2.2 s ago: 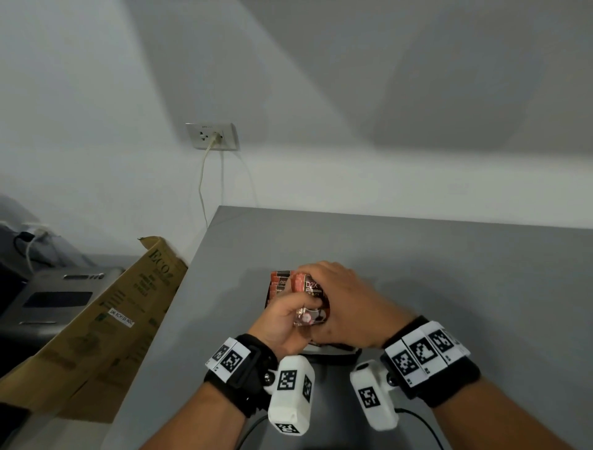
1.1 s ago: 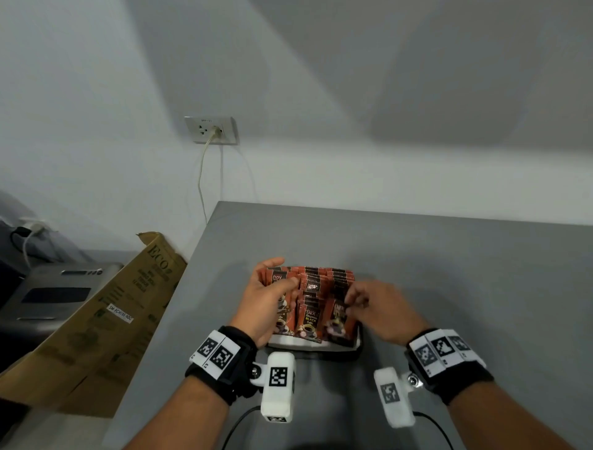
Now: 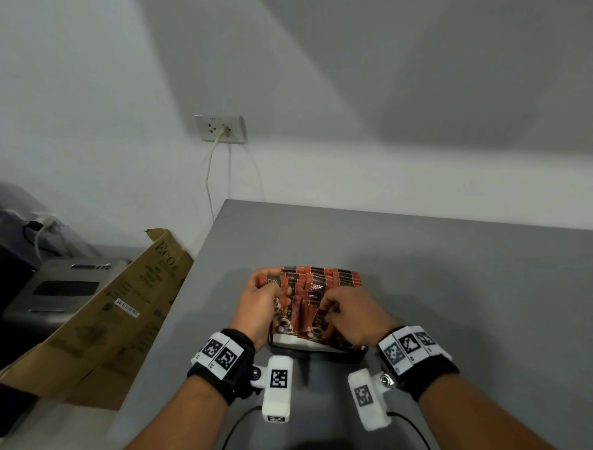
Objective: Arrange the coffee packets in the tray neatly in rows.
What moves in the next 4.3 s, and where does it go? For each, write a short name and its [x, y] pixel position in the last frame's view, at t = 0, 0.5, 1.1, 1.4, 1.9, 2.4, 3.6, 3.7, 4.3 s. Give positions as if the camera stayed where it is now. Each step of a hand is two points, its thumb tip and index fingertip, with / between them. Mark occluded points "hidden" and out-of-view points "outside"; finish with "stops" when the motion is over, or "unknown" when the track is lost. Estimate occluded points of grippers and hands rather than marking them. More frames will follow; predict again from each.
bunch of red coffee packets: [280, 299] [282, 305] [254, 296] [256, 300] [259, 293] [260, 296] hidden hidden hidden
red and black coffee packet: hidden hidden [285, 320] [284, 319] [294, 303] [287, 321] hidden hidden hidden
left hand: [281, 298]/[284, 275] [294, 318]/[284, 285] [259, 301]/[258, 280] [264, 307]/[260, 286] [268, 293]/[269, 279] [269, 300]/[264, 282] [322, 321]/[325, 320] [321, 326]/[322, 324] [314, 327]/[315, 329]
right hand: [330, 310]/[317, 309] [313, 305]/[307, 302] [296, 310]/[286, 308] [301, 308]/[287, 308] [311, 300]/[307, 295] [302, 317]/[290, 317] [354, 332]/[349, 322] [352, 333]/[347, 323] [347, 336]/[344, 325]

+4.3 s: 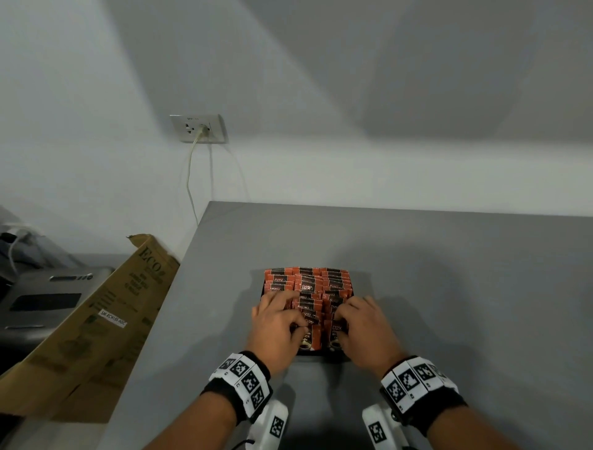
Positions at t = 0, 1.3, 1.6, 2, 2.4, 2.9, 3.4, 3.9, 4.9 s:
left hand: [305, 328]/[306, 330] [308, 309]/[297, 276] [307, 306]/[299, 274] [295, 309]/[286, 277] [294, 319]/[288, 288] [293, 317]/[287, 286] [282, 327]/[288, 295] [288, 337]/[291, 328] [277, 333]/[288, 314]
right hand: [339, 336]/[334, 325] [317, 310]/[329, 277] [313, 308]/[324, 276] [305, 313]/[314, 280] [295, 331]/[301, 296] [295, 331]/[303, 292] [311, 340]/[309, 333] [313, 334]/[316, 337] [332, 334]/[324, 323]

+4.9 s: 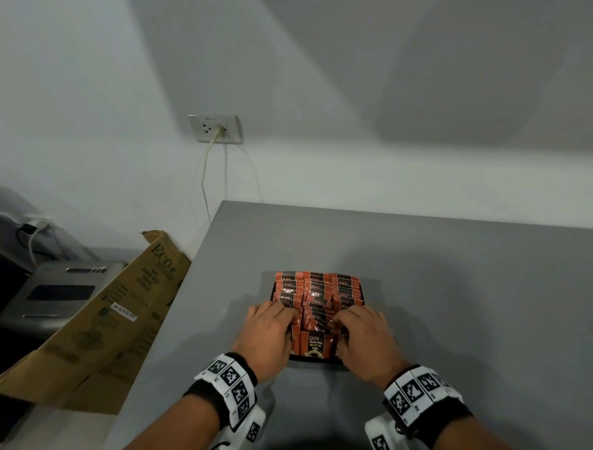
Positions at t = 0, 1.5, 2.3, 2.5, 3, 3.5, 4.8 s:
left hand: [286, 337]/[298, 318] [296, 319]/[297, 315] [320, 344]/[324, 333] [316, 341]/[317, 333] [324, 323]/[319, 291] [321, 311]/[313, 282] [295, 345]/[300, 323]
right hand: [342, 341]/[334, 329] [354, 327]/[348, 313] [348, 345]/[352, 343] [346, 343]/[350, 342] [334, 326]/[336, 294] [329, 314]/[337, 283] [314, 364]/[317, 333]

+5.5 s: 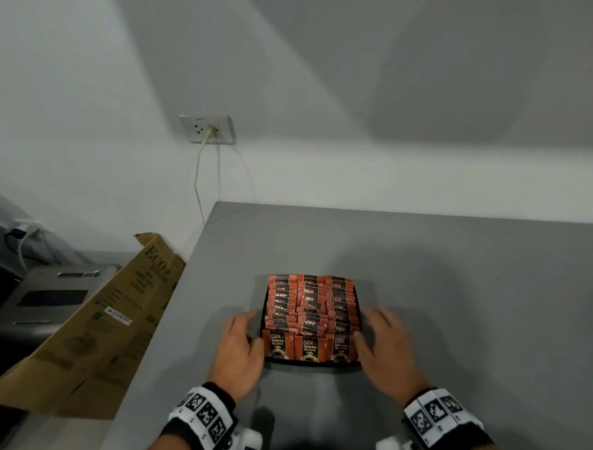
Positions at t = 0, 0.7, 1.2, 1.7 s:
black tray of coffee packets: [310, 318] [329, 298] stops
left hand: [258, 333]/[259, 309] [280, 307]/[286, 291] [299, 319]/[309, 310] [280, 312]/[292, 292]
right hand: [353, 328]/[350, 314] [375, 304]/[366, 297] [341, 322]/[335, 315] [377, 314]/[366, 308]

